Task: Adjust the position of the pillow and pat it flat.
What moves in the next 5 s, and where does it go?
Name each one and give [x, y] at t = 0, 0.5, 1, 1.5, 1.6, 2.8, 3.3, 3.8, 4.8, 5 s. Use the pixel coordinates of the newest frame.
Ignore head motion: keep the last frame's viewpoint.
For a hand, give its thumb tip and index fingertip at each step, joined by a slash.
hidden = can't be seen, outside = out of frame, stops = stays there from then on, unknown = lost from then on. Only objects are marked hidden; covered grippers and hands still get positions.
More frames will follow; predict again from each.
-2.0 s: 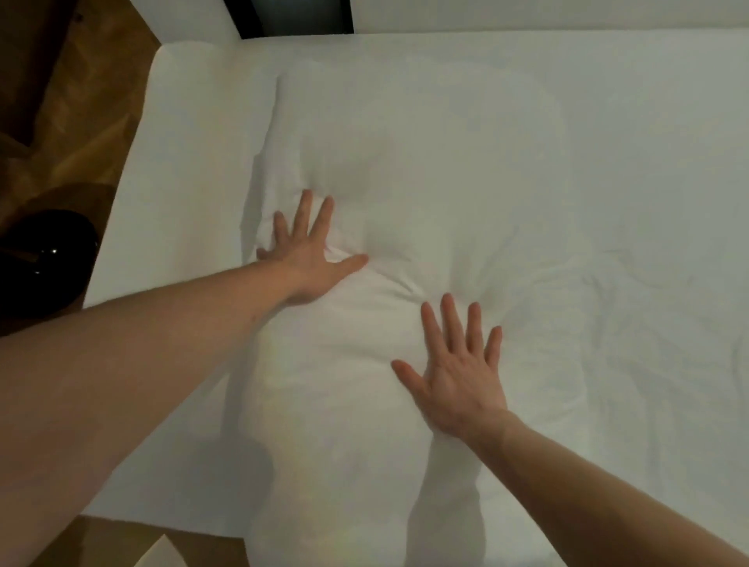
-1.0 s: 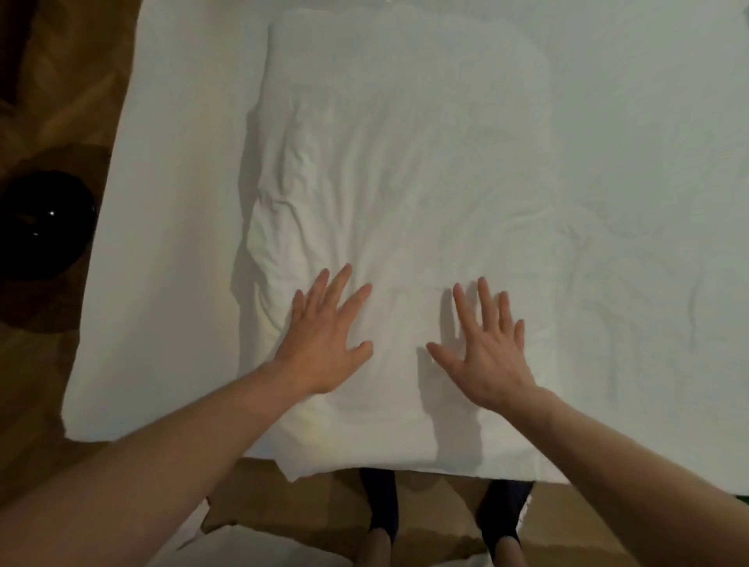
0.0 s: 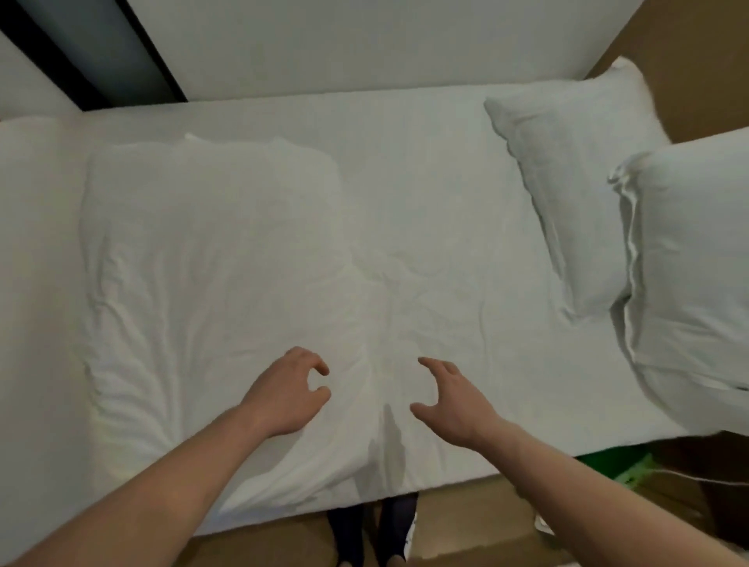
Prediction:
white pillow with narrow label: [696, 269] [696, 269] [696, 269] outside outside outside outside outside outside [27, 314]
white pillow with square logo tag: [573, 181] [573, 181] [573, 181] [573, 181] [573, 181] [576, 146] [316, 282] outside outside outside
left hand: [326, 385]/[329, 370] [445, 373]/[448, 353] [578, 324]/[564, 303] [630, 280]/[591, 268] [633, 278]/[585, 275] outside unknown
right hand: [414, 402]/[423, 355] [553, 396]/[577, 355] [719, 335]/outside outside outside outside outside unknown

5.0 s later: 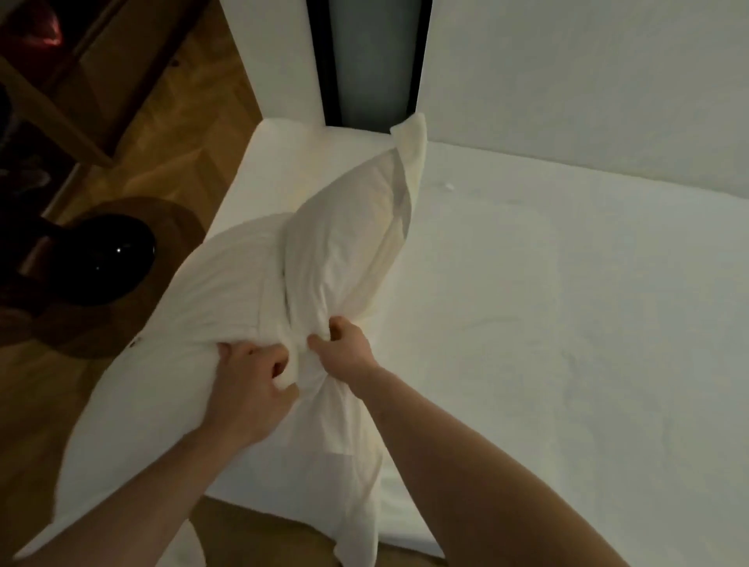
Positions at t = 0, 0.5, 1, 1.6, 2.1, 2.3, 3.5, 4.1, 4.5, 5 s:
folded white duvet: [462, 339] [462, 339] [462, 339] [463, 349] [501, 349] [559, 361] [515, 371] [547, 378] [737, 375] outside
white pillow with narrow label: [339, 310] [409, 355] stops
white pillow with square logo tag: [176, 362] [198, 377] [198, 377] [198, 377] [198, 377] [198, 377] [198, 377] [198, 377] hidden hidden
left hand: [291, 392]/[278, 387] [489, 489]/[480, 465] [508, 483]/[475, 432] [503, 504]/[470, 516] [572, 507]/[529, 509] [671, 541]/[622, 531] [477, 373]/[412, 382] [529, 361]/[487, 348] outside/[734, 314] outside
right hand: [310, 338]/[316, 335] [522, 427]/[525, 404] [571, 448]/[594, 432] [534, 403]/[550, 407] [589, 393]/[584, 389] [663, 395]/[659, 391] [615, 377]/[621, 378] [682, 382]/[695, 373] outside outside

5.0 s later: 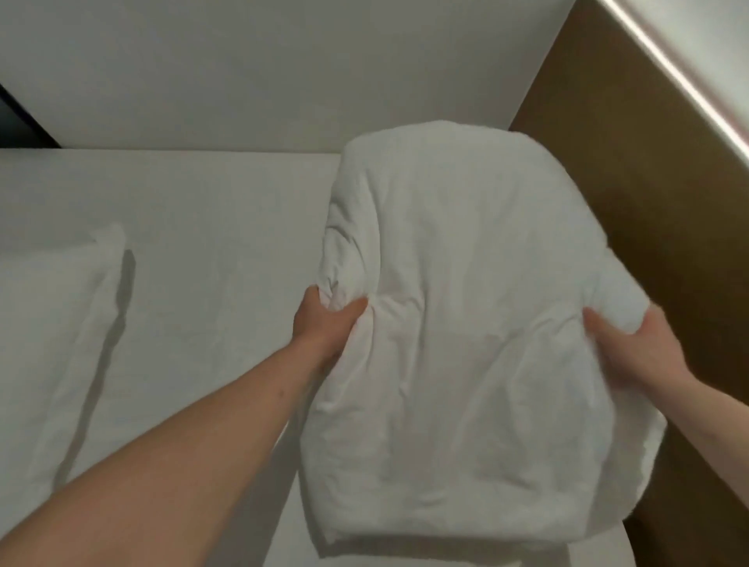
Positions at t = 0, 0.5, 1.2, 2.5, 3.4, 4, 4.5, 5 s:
folded white duvet: [474, 333] [460, 355] [447, 359] [454, 354] [462, 346] [480, 339] stops
left hand: [369, 301]/[334, 295] [406, 392]/[363, 375] [383, 492]/[364, 468] [397, 317]/[362, 307] [416, 282]/[409, 241] [316, 517]/[325, 439] outside outside
right hand: [579, 308]/[628, 299] [540, 409]/[571, 420] [518, 463]/[572, 519] [439, 445]/[500, 415] outside/[405, 506] outside [132, 555]/[176, 495] outside/[21, 487]

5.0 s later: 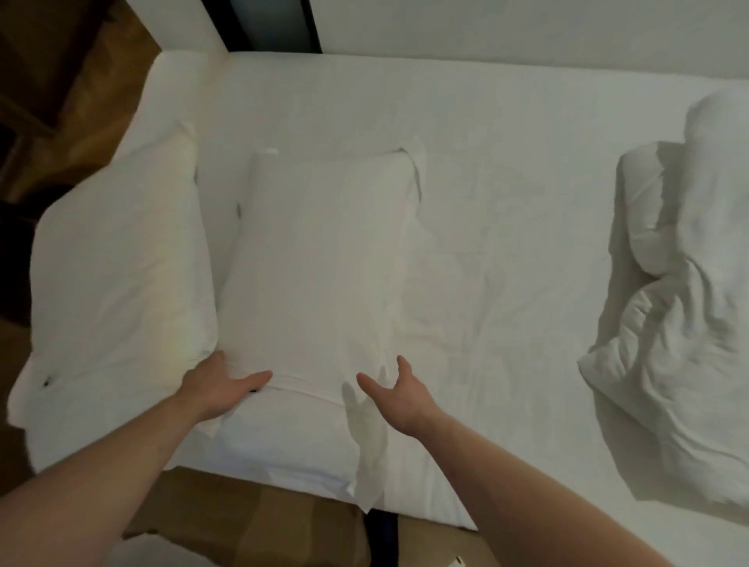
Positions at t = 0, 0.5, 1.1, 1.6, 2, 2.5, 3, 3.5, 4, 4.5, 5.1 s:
white pillow with narrow label: [316, 310] [314, 306] [508, 299] outside outside outside stops
white pillow with square logo tag: [123, 298] [123, 298] [123, 298] [123, 298] [123, 298] [123, 298] [123, 298] [123, 298] [132, 309] [190, 287] [730, 69]
left hand: [275, 372]/[222, 355] [263, 332]/[240, 329] [587, 224]/[563, 251] outside outside outside [265, 397]/[245, 361] [140, 424]/[92, 467] [119, 397]/[121, 406] [136, 302]/[144, 282] outside
right hand: [360, 373]/[403, 355] [341, 352]/[352, 343] [726, 315]/[727, 273] outside outside outside [432, 394]/[434, 345] [270, 403]/[304, 370] [223, 351]/[278, 342] [285, 268]/[286, 286] outside

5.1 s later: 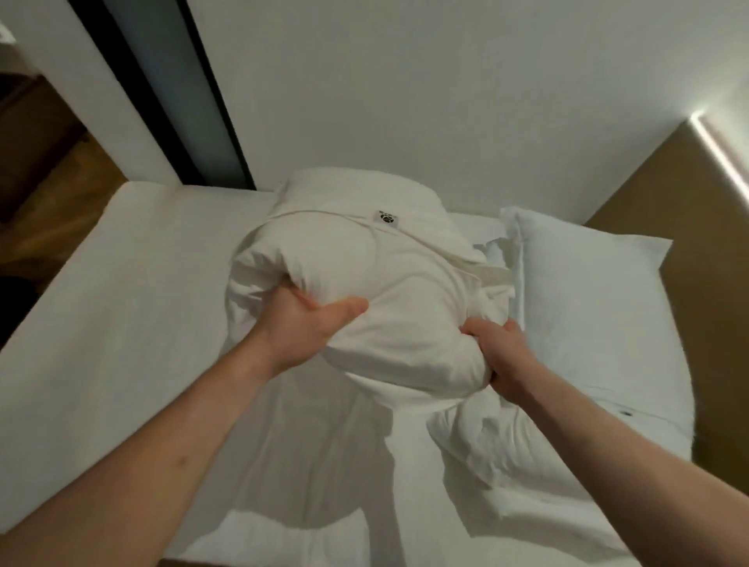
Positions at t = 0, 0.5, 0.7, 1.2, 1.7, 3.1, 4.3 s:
white pillow with narrow label: [597, 327] [597, 327] [597, 327] [597, 327] [597, 327] [597, 327] [512, 349]
white pillow with square logo tag: [369, 275] [601, 277] [619, 323] [577, 332] [677, 336] [742, 382] [703, 374]
left hand: [364, 304]/[356, 289] [729, 318]/[686, 306] [695, 387]/[627, 363] [556, 319]/[506, 347] [701, 329]/[656, 286] [622, 453]/[576, 427] [546, 433]/[504, 422]
right hand: [460, 332]/[466, 317] outside outside [725, 419]/[725, 414] outside [723, 391]/[720, 389] [619, 423]/[602, 404]

